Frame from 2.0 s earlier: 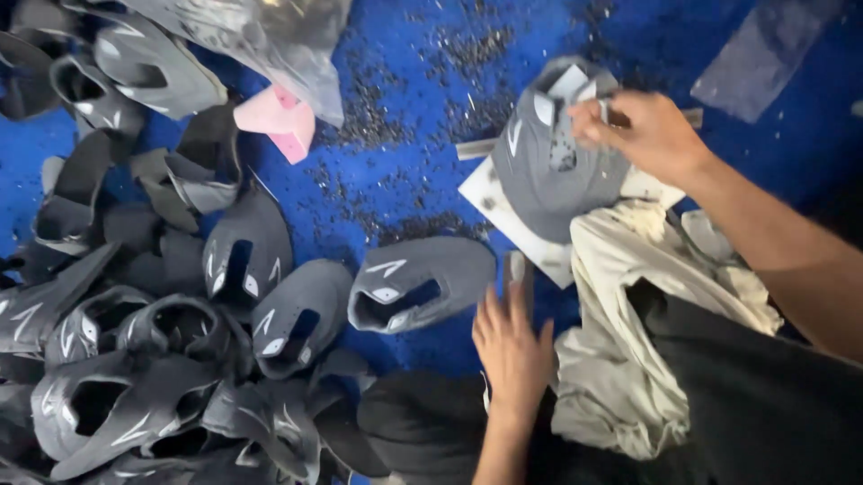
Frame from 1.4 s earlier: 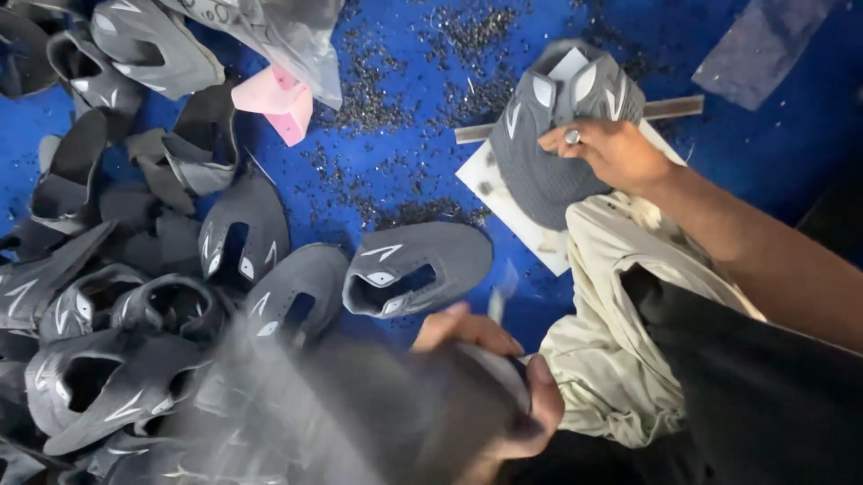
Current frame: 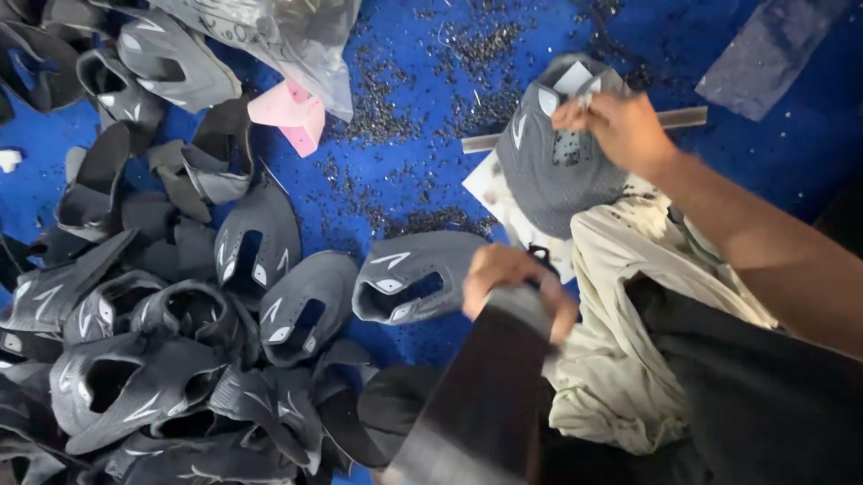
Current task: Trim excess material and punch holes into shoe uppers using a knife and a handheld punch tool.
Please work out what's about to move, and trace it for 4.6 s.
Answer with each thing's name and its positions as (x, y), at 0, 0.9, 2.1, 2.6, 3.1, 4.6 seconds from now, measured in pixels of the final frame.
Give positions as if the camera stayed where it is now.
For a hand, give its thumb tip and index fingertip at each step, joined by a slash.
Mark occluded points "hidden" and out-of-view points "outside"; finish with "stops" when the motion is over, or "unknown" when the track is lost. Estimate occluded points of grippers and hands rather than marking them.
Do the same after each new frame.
flat metal bar with cloth-wrapped handle: (488, 370) (499, 215) (504, 228) (505, 226) (509, 224) (528, 382)
small metal hole punch: (588, 102) (599, 52) (547, 116) (556, 103) (563, 91) (637, 82)
left hand: (559, 281)/(521, 269) (566, 269)/(526, 264) (540, 273)/(511, 268) (544, 272)/(515, 265) (543, 271)/(516, 268) (511, 159)/(471, 157)
right hand: (582, 119)/(566, 122) (592, 44)/(586, 61) (537, 120)/(530, 120) (543, 107)/(537, 108) (547, 95)/(539, 99) (612, 92)/(619, 66)

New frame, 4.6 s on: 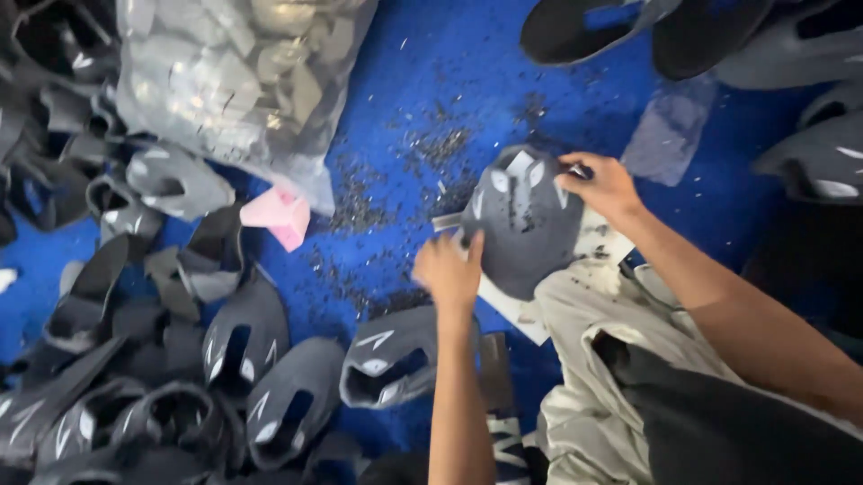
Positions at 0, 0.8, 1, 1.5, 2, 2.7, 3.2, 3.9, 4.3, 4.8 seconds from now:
flat metal bar with cloth-wrapped handle: (502, 411) (502, 411) (502, 411) (502, 411) (502, 411) outside (484, 414) (489, 404) stops
small metal hole punch: (580, 171) hidden hidden hidden (567, 206) (534, 238) (568, 223) (685, 346) (716, 356) (623, 364)
gray shoe upper with white markings: hidden (477, 262) (523, 265) (524, 226) stops
left hand: (481, 238)/(446, 237) (460, 280)/(462, 269) (485, 264)/(473, 251) (488, 299)/(510, 269) (530, 357)/(512, 319) (514, 416)/(457, 403) (514, 436)/(472, 427) (620, 414)/(612, 390) (640, 449)/(639, 427) (642, 484)/(660, 453)
right hand: (561, 180)/(564, 160) (532, 327)/(514, 326) (547, 257)/(549, 195) (590, 269)/(551, 232) (557, 222)/(548, 212) (530, 244)/(521, 241) (563, 214)/(551, 222) (676, 359)/(667, 333) (700, 382)/(685, 370) (621, 391)/(613, 369)

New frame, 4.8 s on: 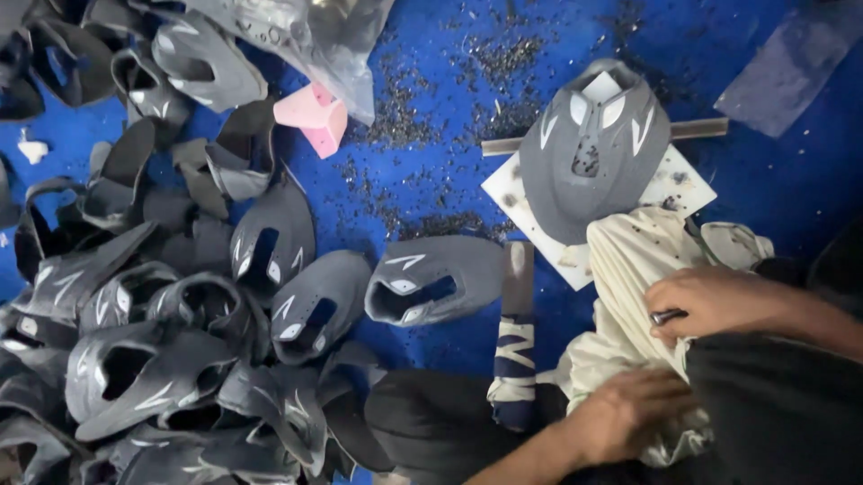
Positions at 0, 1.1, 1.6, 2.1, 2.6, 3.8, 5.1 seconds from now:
flat metal bar with cloth-wrapped handle: (515, 337) (519, 328) (524, 323) (508, 364) (501, 238) (455, 336) (509, 212)
small metal hole punch: (666, 317) (650, 160) (615, 123) (607, 148) (616, 106) (629, 84) (581, 108)
left hand: (667, 434)/(694, 406) (546, 367)/(503, 325) (545, 353)/(515, 332) (567, 297)/(552, 276) (569, 288)/(529, 284) (579, 271)/(514, 247) (557, 271)/(527, 271)
right hand: (660, 343)/(653, 321) (632, 177)/(633, 170) (605, 124)/(601, 127) (600, 151)/(586, 138) (604, 106)/(597, 117) (620, 81)/(615, 90) (570, 113)/(565, 121)

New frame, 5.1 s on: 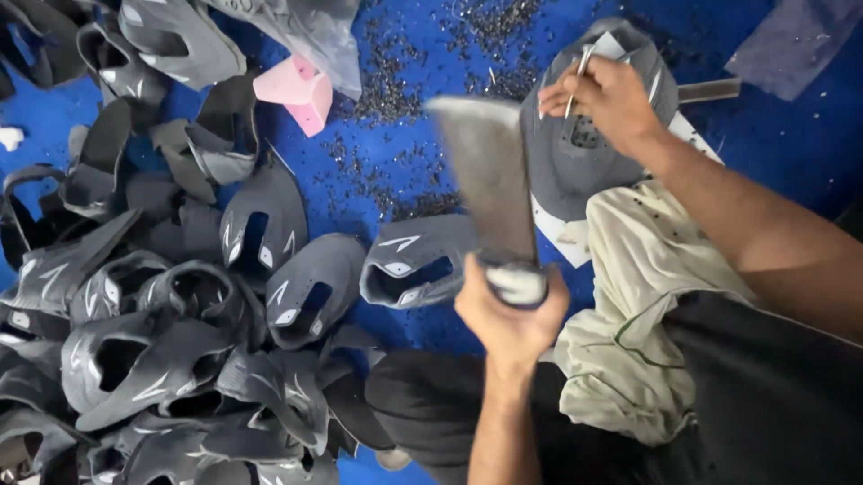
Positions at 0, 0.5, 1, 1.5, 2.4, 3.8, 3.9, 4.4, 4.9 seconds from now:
flat metal bar with cloth-wrapped handle: (496, 209) (502, 206) (497, 208) (511, 181) (526, 332) stops
small metal hole punch: (576, 81) (579, 72) (585, 67) (595, 36) (650, 64) (710, 191) (624, 242) hidden hidden
gray shoe upper with white markings: (591, 124) (591, 124) (591, 124) (591, 124) (564, 114) hidden hidden hidden hidden
gray shoe upper with white markings: hidden hidden hidden hidden hidden (693, 108) (608, 158) outside (587, 115)
left hand: (550, 265)/(519, 266) (556, 261)/(517, 260) (556, 255)/(522, 253) (561, 246)/(525, 242) (530, 117)/(488, 117) (645, 228)/(607, 175) (597, 204)/(564, 158) (545, 29)/outside (552, 197)/(580, 164)
right hand: (563, 87)/(558, 96) (571, 70)/(567, 77) (579, 55)/(572, 65) (589, 23)/(587, 30) (623, 76)/(630, 51) (663, 208)/(684, 188) (608, 275)/(601, 246) outside (642, 175)/(608, 127)

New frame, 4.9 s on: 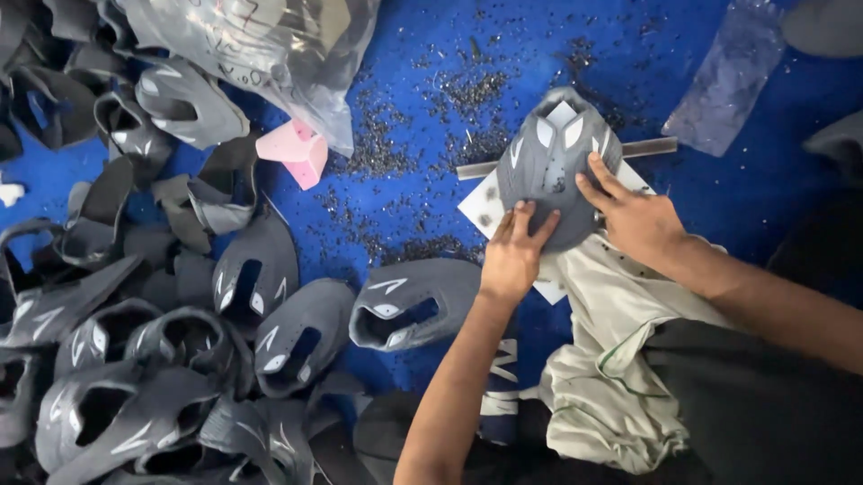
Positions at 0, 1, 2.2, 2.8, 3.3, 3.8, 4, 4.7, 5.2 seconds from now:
flat metal bar with cloth-wrapped handle: (502, 377) (494, 293) (535, 237) (520, 234) (518, 212) (514, 256) (485, 265) (476, 351) (531, 253)
small metal hole punch: hidden (574, 157) (599, 113) (590, 116) (590, 99) (611, 89) (543, 158) (548, 151) (549, 168)
gray shoe upper with white markings: (558, 168) (580, 170) stops
left hand: (534, 242)/(556, 212) (549, 372)/(492, 318) (564, 297)/(536, 286) (567, 290)/(532, 286) (559, 277)/(526, 273) (552, 305)/(527, 304) (540, 311)/(508, 312) (538, 291)/(504, 294) (548, 279)/(521, 267)
right hand: (613, 221)/(580, 179) (567, 168)/(564, 169) (591, 112)/(578, 127) (584, 112)/(575, 119) (584, 91)/(576, 103) (607, 75)/(603, 80) (544, 151)/(538, 154) (541, 152)/(540, 155) (550, 172)/(535, 169)

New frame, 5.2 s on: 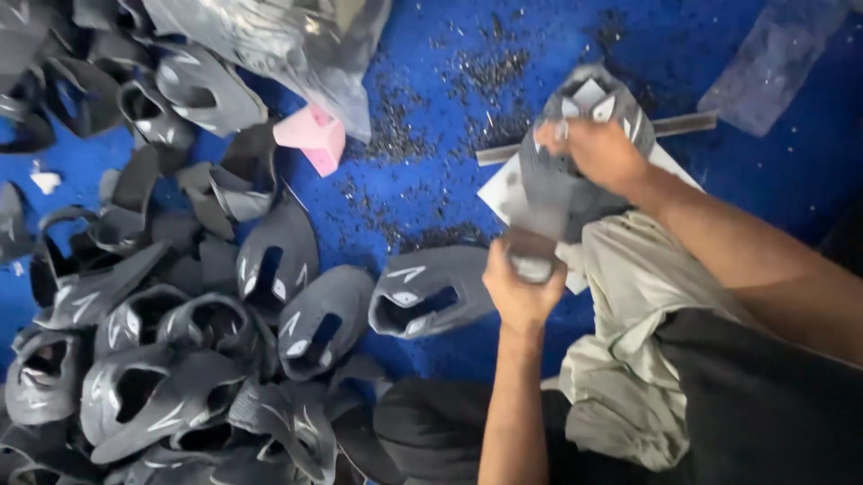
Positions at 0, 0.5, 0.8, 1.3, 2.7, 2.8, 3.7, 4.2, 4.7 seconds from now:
flat metal bar with cloth-wrapped handle: (537, 229) (549, 183) (426, 299) (533, 350) (527, 357) stops
small metal hole punch: (561, 133) (574, 92) (582, 65) (689, 33) hidden hidden hidden (660, 139) (698, 117)
gray shoe upper with white markings: hidden hidden hidden hidden (590, 128) (599, 19) (588, 156) (572, 152) (572, 152)
long thin metal strip: (596, 140) (596, 140) (596, 140) (596, 140) (596, 140) (596, 140) (596, 140) (584, 134) (574, 139)
left hand: (556, 255)/(528, 242) (558, 243)/(524, 232) (560, 275)/(497, 266) (548, 374)/(505, 365) (568, 108)/(570, 79) (571, 36)/outside (572, 244)/(582, 211) (527, 178)/(488, 158) (526, 187)/(489, 146)
right hand: (561, 139)/(545, 136) (579, 129)/(568, 110) (569, 65)/(571, 73) (682, 26)/(666, 37) (625, 123)/(613, 79) (641, 21)/outside (642, 224)/(618, 206) (632, 149)/(644, 122) (682, 129)/(680, 102)

